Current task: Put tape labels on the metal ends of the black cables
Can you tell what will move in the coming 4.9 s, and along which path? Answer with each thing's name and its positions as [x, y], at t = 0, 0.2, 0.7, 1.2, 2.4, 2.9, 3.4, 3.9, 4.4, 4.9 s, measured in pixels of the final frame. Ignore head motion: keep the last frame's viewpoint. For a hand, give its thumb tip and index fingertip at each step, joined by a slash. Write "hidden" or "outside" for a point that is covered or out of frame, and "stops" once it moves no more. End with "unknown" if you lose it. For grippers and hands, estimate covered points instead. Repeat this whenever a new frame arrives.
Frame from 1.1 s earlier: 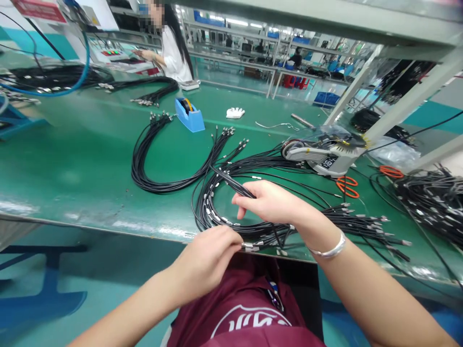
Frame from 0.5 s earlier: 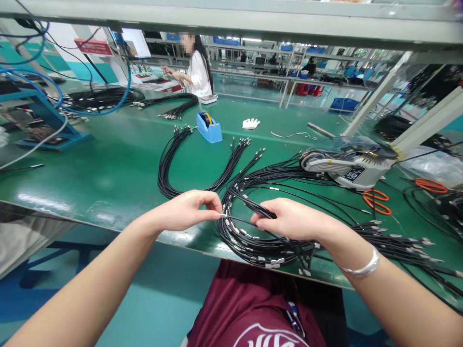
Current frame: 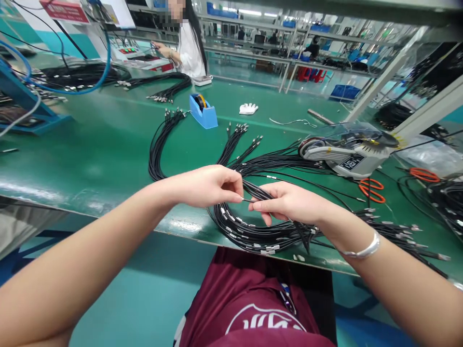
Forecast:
bunch of black cables with metal ends: [262, 196] [267, 190] [270, 187] [279, 190] [279, 181] [275, 193] [261, 203] [258, 194] [266, 192] [259, 183]
left hand: [240, 199]/[236, 202] [212, 184]/[209, 184] [264, 254]/[268, 249] [270, 231]/[274, 229] [213, 190]/[220, 188] [251, 248]/[255, 247] [248, 225]/[250, 231] [215, 191]/[219, 195] [222, 172]/[225, 176] [258, 208]/[253, 197]
right hand: [254, 208]/[256, 212] [260, 207]/[260, 211] [258, 196]/[256, 202] [268, 201]/[270, 212] [264, 192]/[261, 199] [263, 200]/[263, 213] [255, 209]/[258, 218] [247, 204]/[248, 211] [252, 199]/[253, 207] [249, 191]/[248, 195]

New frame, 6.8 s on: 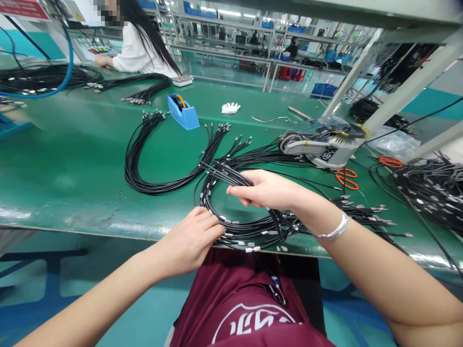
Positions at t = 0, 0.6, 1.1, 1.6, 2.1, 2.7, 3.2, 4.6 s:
bunch of black cables with metal ends: [245, 182] [244, 182] [243, 185] [238, 192] [237, 186] [242, 188] [241, 191] [234, 203]
left hand: [215, 232]/[220, 239] [239, 252]/[251, 248] [225, 236]/[232, 233] [199, 204]/[203, 207] [214, 182]/[218, 186] [246, 253]/[251, 249] [214, 254]/[212, 261] [178, 197]/[180, 201]
right hand: [232, 193]/[243, 200] [231, 193]/[244, 202] [231, 195]/[243, 205] [229, 199]/[237, 206] [227, 193]/[221, 196] [229, 198]/[228, 203] [229, 202]/[229, 207] [228, 213]/[233, 220]

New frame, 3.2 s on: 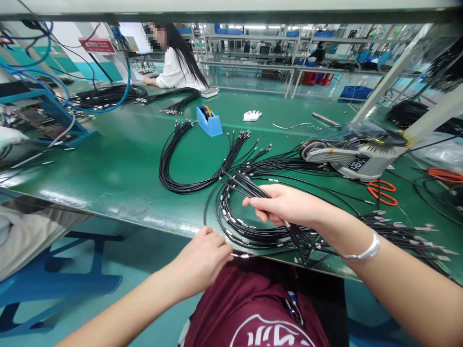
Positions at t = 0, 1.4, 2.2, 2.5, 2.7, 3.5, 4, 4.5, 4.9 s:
bunch of black cables with metal ends: [260, 195] [253, 206] [253, 198] [269, 185] [268, 192] [264, 197] [261, 198] [258, 202] [257, 192]
left hand: [232, 252]/[229, 259] [203, 196]/[204, 199] [227, 243]/[235, 239] [231, 240]/[240, 242] [244, 240]/[249, 242] [214, 197]/[219, 196] [231, 226]/[242, 223] [220, 199]/[227, 199] [227, 188]/[235, 187]
right hand: [249, 204]/[248, 209] [247, 214]/[251, 222] [238, 207]/[252, 214] [257, 198]/[273, 204] [263, 206]/[268, 210] [251, 209]/[265, 214] [245, 209]/[246, 214] [248, 217]/[251, 215] [244, 204]/[247, 206]

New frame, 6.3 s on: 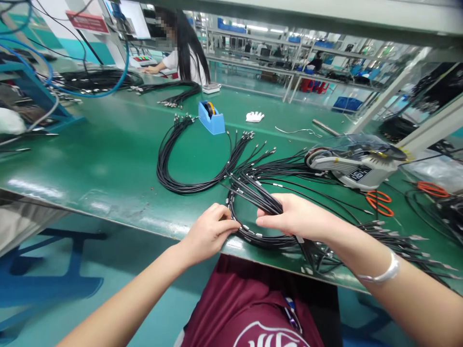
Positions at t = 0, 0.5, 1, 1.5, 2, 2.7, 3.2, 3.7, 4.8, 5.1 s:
bunch of black cables with metal ends: [272, 205] [272, 203] [264, 195] [267, 192] [259, 199] [261, 199] [259, 200] [258, 198] [262, 192] [266, 196]
left hand: [236, 226]/[243, 227] [231, 197]/[240, 192] [244, 204]/[255, 202] [225, 199]/[237, 198] [226, 190]/[230, 187] [232, 230]/[240, 231] [231, 216]/[236, 217] [232, 206]/[237, 204] [237, 195]/[244, 191] [212, 176]/[216, 176]
right hand: [260, 224]/[264, 222] [261, 224]/[265, 219] [252, 210]/[257, 206] [253, 206]/[254, 214] [251, 211]/[254, 217] [249, 212]/[259, 221] [250, 213]/[256, 220] [251, 211]/[251, 216] [251, 210]/[256, 206] [258, 214]/[253, 207]

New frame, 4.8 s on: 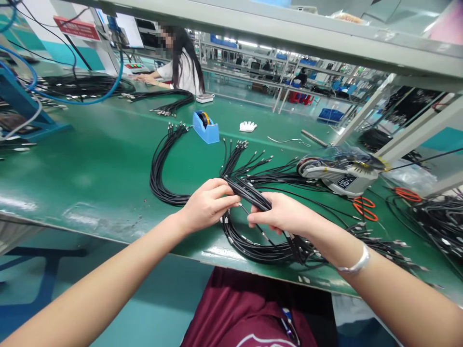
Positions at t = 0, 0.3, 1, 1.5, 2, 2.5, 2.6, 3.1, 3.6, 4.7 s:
bunch of black cables with metal ends: [260, 202] [264, 207] [253, 212] [261, 204] [261, 203] [270, 199] [267, 200] [267, 204] [261, 203] [267, 200]
left hand: [235, 206]/[242, 202] [210, 187]/[213, 187] [247, 196]/[257, 201] [222, 233]/[234, 231] [237, 230]/[244, 231] [235, 202]/[243, 202] [233, 199]/[239, 197] [229, 194]/[232, 198] [244, 193]/[244, 201] [291, 252]/[293, 268]
right hand: [250, 221]/[255, 217] [257, 225]/[252, 218] [247, 225]/[249, 234] [250, 213]/[263, 220] [251, 214]/[260, 222] [261, 215]/[261, 209] [261, 218]/[262, 212] [260, 223]/[263, 216] [252, 220]/[257, 218] [255, 214]/[256, 206]

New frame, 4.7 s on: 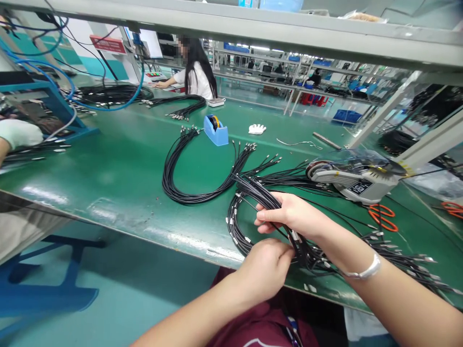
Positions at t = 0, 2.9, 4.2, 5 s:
bunch of black cables with metal ends: [271, 202] [259, 210] [266, 205] [269, 207]
left hand: [295, 257]/[297, 273] [249, 210]/[248, 204] [279, 234]/[280, 238] [287, 257]/[291, 265]
right hand: [258, 216]/[260, 209] [262, 229]/[256, 221] [263, 224]/[264, 218] [261, 223]/[262, 217]

